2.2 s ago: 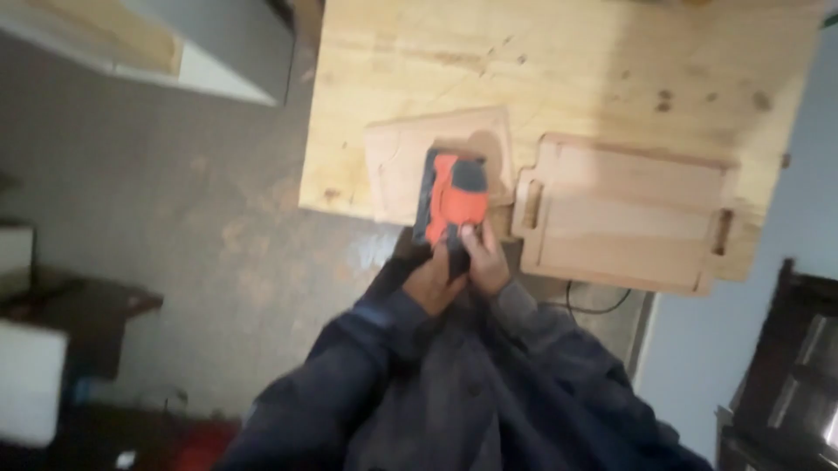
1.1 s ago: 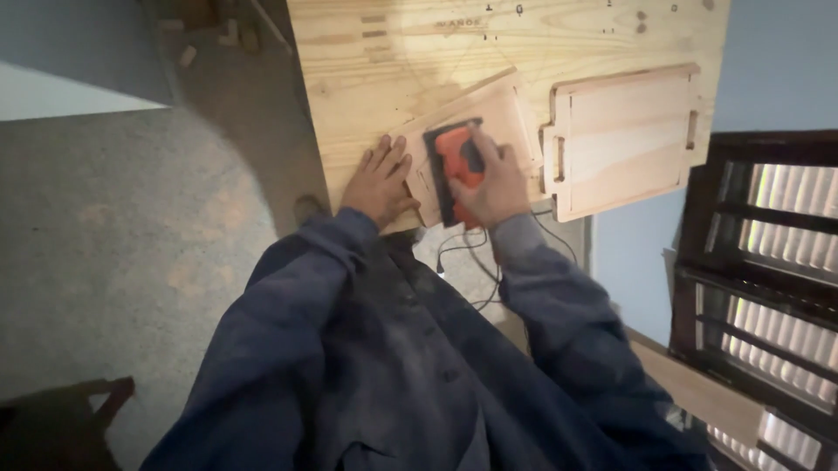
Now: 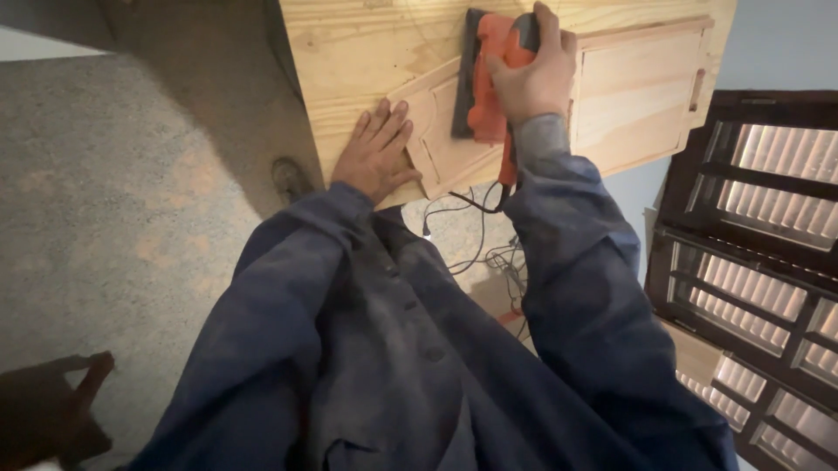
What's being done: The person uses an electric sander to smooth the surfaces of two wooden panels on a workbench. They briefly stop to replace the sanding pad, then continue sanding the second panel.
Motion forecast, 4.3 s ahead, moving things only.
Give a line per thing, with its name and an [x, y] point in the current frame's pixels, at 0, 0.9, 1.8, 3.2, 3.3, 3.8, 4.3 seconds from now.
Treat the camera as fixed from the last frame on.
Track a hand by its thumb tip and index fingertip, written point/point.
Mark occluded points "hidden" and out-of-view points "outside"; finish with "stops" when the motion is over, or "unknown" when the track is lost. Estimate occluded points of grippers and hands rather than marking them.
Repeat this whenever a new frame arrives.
orange and black electric sander: [500, 79] [475, 82] [455, 105] [460, 102] [487, 118] [473, 101] [466, 131]
small grooved wooden board: [471, 118] [458, 118] [463, 102] [465, 100] [468, 103] [470, 102] [473, 94]
left hand: [418, 175]/[411, 124] [418, 175]/[406, 118] [417, 172]/[404, 118] [422, 172]/[406, 120] [428, 173]/[410, 119] [424, 170]/[405, 122] [408, 141]/[405, 120]
right hand: [496, 52]/[538, 4] [477, 77]/[509, 9] [447, 112]/[469, 56] [452, 112]/[475, 60] [475, 130]/[506, 79] [465, 104]/[494, 50] [462, 148]/[488, 99]

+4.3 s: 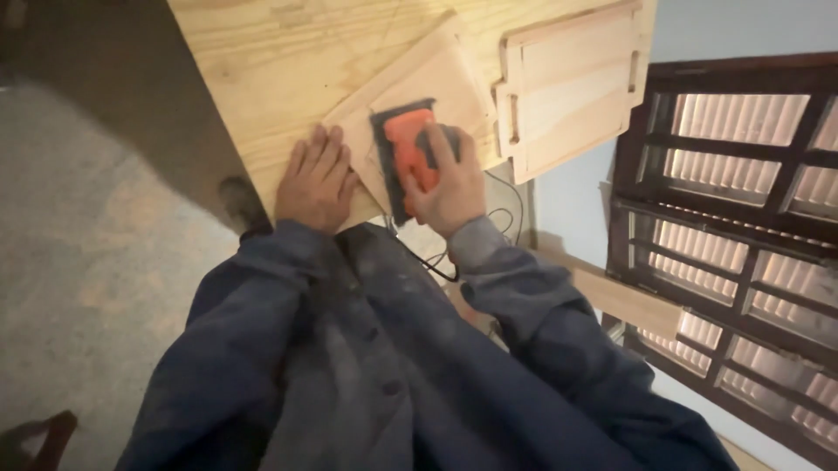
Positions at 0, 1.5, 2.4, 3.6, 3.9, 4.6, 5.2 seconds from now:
orange and black electric sander: [411, 157] [430, 41] [479, 30] [418, 152] [389, 138] [413, 147] [408, 137]
left hand: [354, 171]/[348, 149] [351, 169]/[351, 151] [354, 167]/[350, 149] [447, 217]/[429, 153] [406, 169]/[389, 117] [337, 152]/[322, 116] [340, 160]/[342, 134]
right hand: [410, 173]/[428, 123] [419, 39]/outside [471, 15]/outside [425, 175]/[429, 136] [396, 173]/[391, 118] [412, 166]/[419, 119] [408, 156]/[412, 96]

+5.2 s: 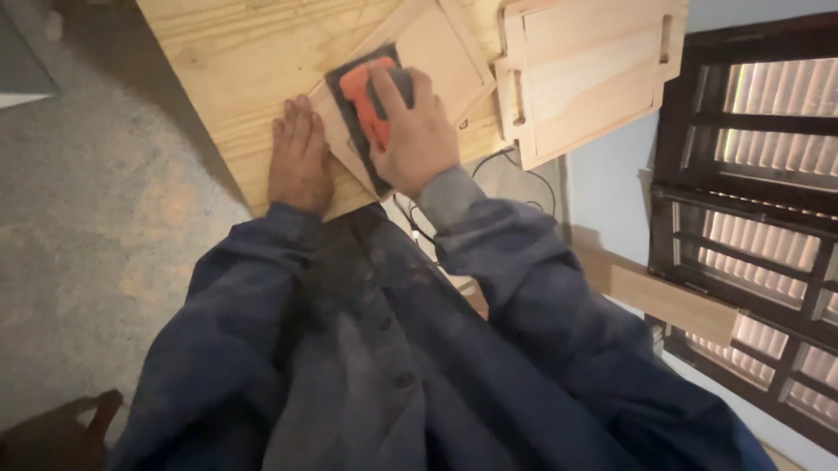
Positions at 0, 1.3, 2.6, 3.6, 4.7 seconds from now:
orange and black electric sander: [375, 115] [398, 78] hidden [302, 92] [336, 75]
small grooved wooden board: [403, 89] [382, 103] [374, 101] [372, 91] [376, 87]
left hand: [317, 144]/[317, 117] [312, 144]/[318, 115] [311, 144]/[317, 115] [290, 137]/[259, 103] [290, 148]/[261, 99]
right hand: [378, 136]/[374, 69] [392, 73]/[400, 12] unknown

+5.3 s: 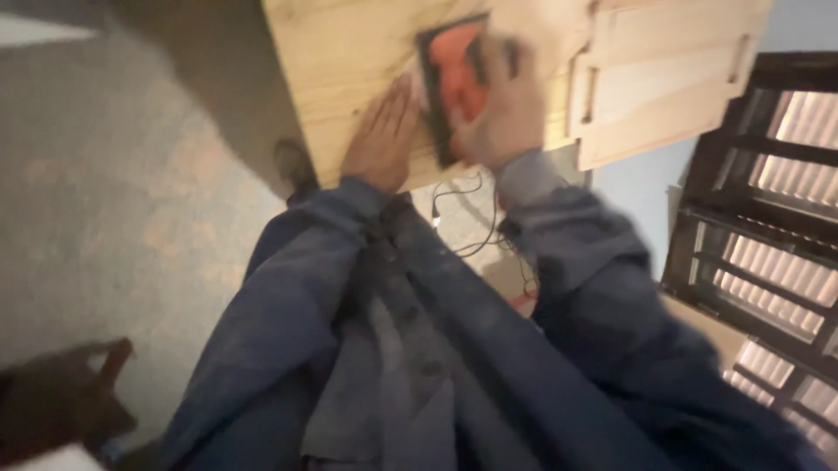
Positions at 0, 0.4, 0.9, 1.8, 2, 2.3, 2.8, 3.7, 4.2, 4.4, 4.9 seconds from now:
orange and black electric sander: [463, 85] [546, 95] [569, 17] [560, 40] [575, 3] outside outside [684, 82] [672, 72] [659, 103] [772, 138]
small grooved wooden board: [495, 72] [496, 56] [493, 34] [466, 51] [471, 50] [469, 51] [466, 59] [458, 65] stops
dark sandpaper sheet: hidden hidden hidden hidden hidden hidden hidden hidden [703, 57] [686, 70] [667, 90]
left hand: [398, 136]/[415, 92] [407, 141]/[445, 114] [464, 29]/outside [434, 55]/[445, 15] [450, 51]/[451, 12] [447, 45]/[449, 11] [435, 54]/[445, 18] [453, 60]/[451, 22] [569, 135]/[576, 124] [571, 137]/[582, 117] [652, 106]/[644, 103]
right hand: [459, 103]/[485, 32] [536, 100]/[582, 41] outside/[567, 24] [554, 31]/outside outside outside outside [685, 70]/[736, 35] [650, 107]/[692, 43] [640, 137]/[673, 79] [750, 165]/[829, 112]

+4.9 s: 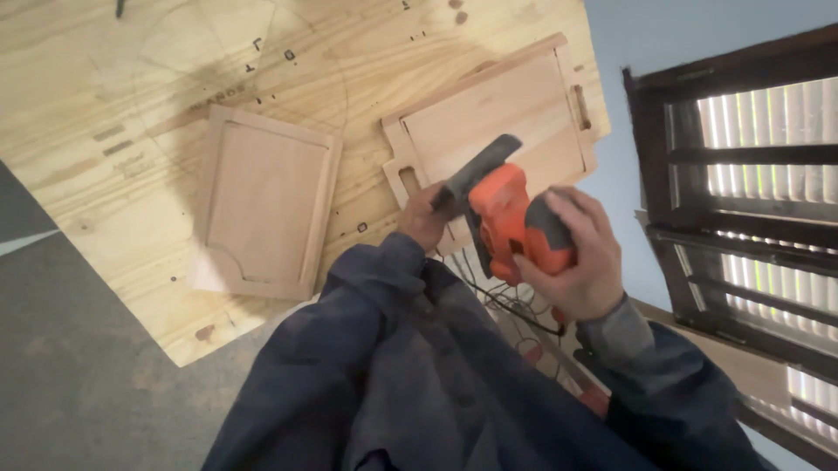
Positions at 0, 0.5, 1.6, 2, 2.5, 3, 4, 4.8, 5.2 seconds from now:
orange and black electric sander: [517, 225] [438, 213] [451, 213] [447, 211] [445, 218] [448, 208] [460, 228] [448, 290] [380, 247]
dark sandpaper sheet: [477, 171] [413, 208] [417, 198] [412, 196] [416, 199] [417, 189] [411, 211] [392, 191] [361, 170]
left hand: [460, 193]/[466, 185] [421, 245]/[429, 260] [428, 253]/[441, 261] [437, 252]/[436, 255] [425, 263]/[432, 272] [425, 254]/[421, 274] [413, 250]/[406, 255] [385, 240]/[386, 213] [346, 178]/[356, 180]
right hand: [517, 253]/[551, 192] [443, 235]/[446, 181] [453, 253]/[461, 195] [462, 247]/[461, 210] [459, 258]/[460, 218] [462, 248]/[463, 210] [484, 296]/[497, 237] [468, 357]/[466, 263] [375, 314]/[397, 226]

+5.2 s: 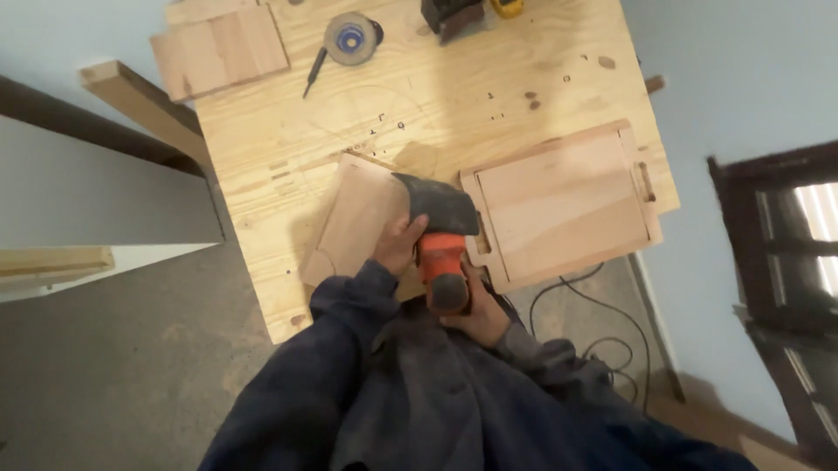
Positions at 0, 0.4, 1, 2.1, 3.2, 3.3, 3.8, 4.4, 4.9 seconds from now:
orange and black electric sander: [444, 268] [443, 248] [446, 243] [444, 237] [443, 235] [442, 240] [443, 233] [441, 235] [442, 241]
dark sandpaper sheet: [439, 205] [444, 187] [450, 164] [449, 143] [456, 151] [456, 160] [458, 151] [451, 143] [453, 152]
left hand: [426, 209]/[433, 214] [445, 211]/[443, 204] [413, 250]/[416, 252] [426, 196]/[415, 189] [414, 221]/[419, 209] [413, 210]/[418, 205] [398, 201]/[409, 172] [415, 197]/[412, 199] [409, 220]/[414, 215]
right hand: [432, 322]/[461, 255] [457, 206]/[459, 190] [454, 189]/[457, 189] [463, 194]/[476, 183] [462, 191]/[479, 178] [464, 193]/[480, 179] [461, 192]/[479, 182] [466, 196]/[480, 189] [465, 197]/[477, 191]

